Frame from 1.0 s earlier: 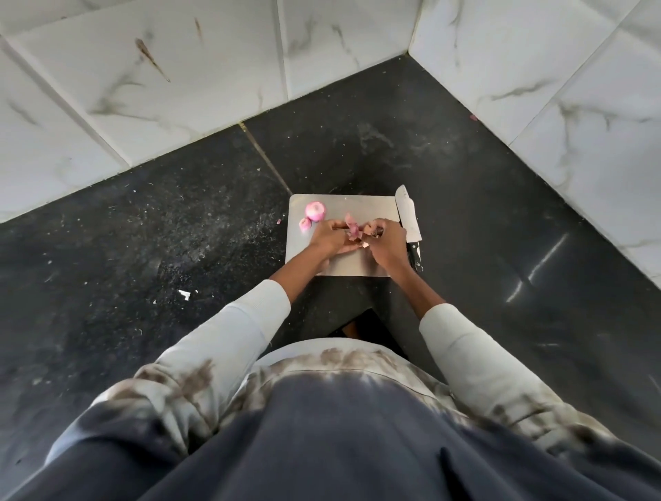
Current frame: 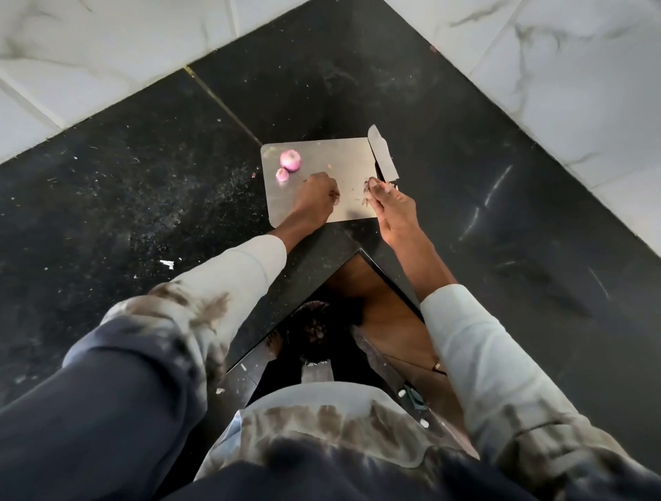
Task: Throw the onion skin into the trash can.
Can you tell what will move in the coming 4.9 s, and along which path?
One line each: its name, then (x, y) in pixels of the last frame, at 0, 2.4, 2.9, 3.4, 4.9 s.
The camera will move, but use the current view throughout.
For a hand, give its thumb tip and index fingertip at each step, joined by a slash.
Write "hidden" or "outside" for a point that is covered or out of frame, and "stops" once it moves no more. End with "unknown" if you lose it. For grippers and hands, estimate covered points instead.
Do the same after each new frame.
pinkish onion skins: (368, 190) (320, 333) (326, 333) hidden hidden
larger peeled pink onion: (290, 160) (290, 160) (290, 160) (290, 160) (328, 155)
small peeled pink onion: (282, 176) (282, 176) (282, 176) (282, 176) (310, 163)
left hand: (326, 197)/(333, 194) (319, 341)/(317, 340) (327, 343)/(324, 332) (350, 287)/(347, 253) (310, 162)/(310, 152)

